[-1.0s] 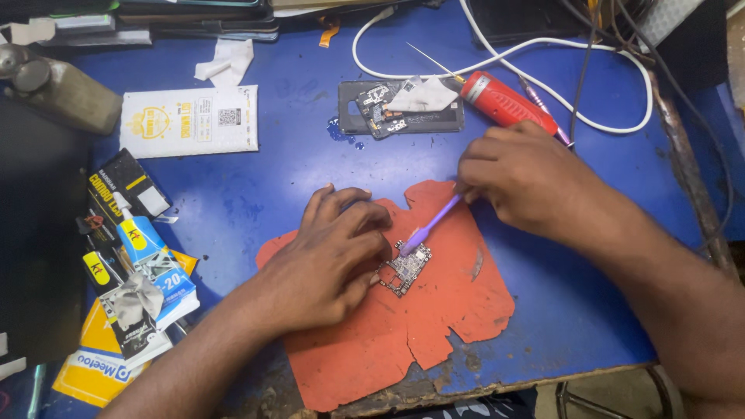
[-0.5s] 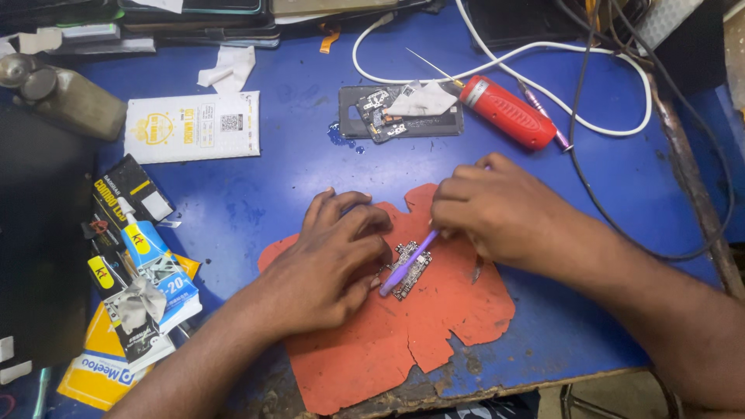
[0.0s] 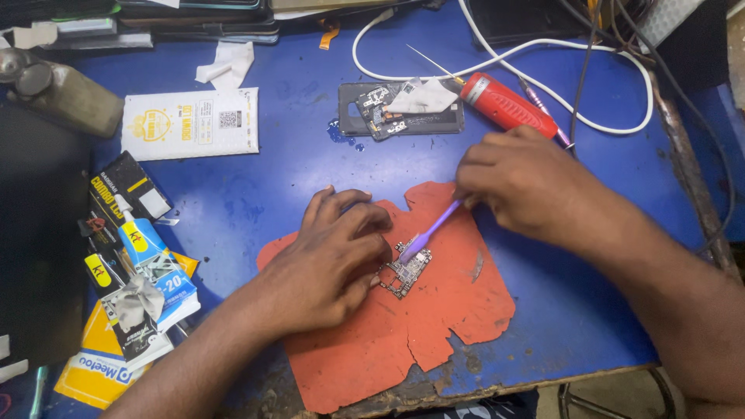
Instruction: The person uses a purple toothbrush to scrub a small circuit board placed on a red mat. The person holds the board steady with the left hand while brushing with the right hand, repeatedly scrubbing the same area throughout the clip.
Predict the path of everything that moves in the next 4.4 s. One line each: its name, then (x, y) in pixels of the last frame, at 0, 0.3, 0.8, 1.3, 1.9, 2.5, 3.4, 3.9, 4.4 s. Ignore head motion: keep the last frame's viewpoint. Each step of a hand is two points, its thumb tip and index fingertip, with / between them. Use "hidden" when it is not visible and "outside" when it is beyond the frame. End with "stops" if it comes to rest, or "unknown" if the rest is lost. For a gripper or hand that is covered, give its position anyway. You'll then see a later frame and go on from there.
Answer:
purple toothbrush: (433, 228) (435, 224) (419, 252) (441, 223) (439, 240) (427, 259) (420, 248) (431, 228) (417, 253)
right hand: (465, 205)/(455, 204) (467, 202)/(458, 202) (471, 224)/(459, 223) (467, 199)/(460, 196) (471, 213)/(464, 215) (480, 230)/(467, 227) (480, 225)/(461, 218) (472, 207)/(458, 210) (469, 216)/(457, 220)

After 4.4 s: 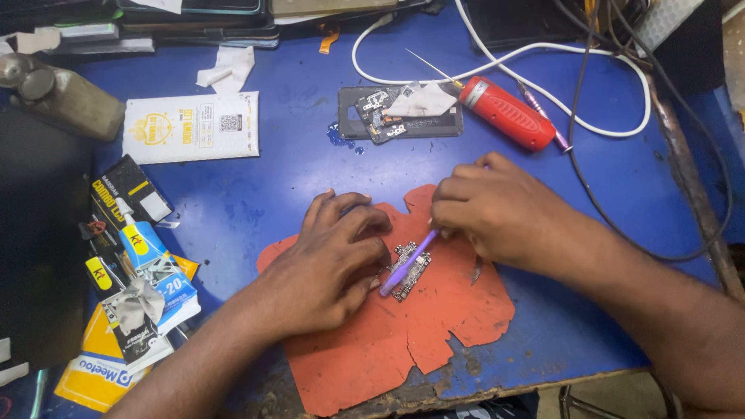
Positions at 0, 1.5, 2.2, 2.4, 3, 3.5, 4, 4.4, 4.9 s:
purple toothbrush: (416, 255) (432, 229) (419, 250) (431, 231) (427, 240) (419, 250) (432, 234) (434, 227) (425, 251)
right hand: (468, 217)/(456, 222) (469, 209)/(457, 210) (478, 228)/(459, 221) (465, 210)/(456, 211) (469, 222)/(454, 223) (478, 222)/(458, 221) (464, 212)/(453, 213) (475, 201)/(465, 202) (472, 224)/(455, 224)

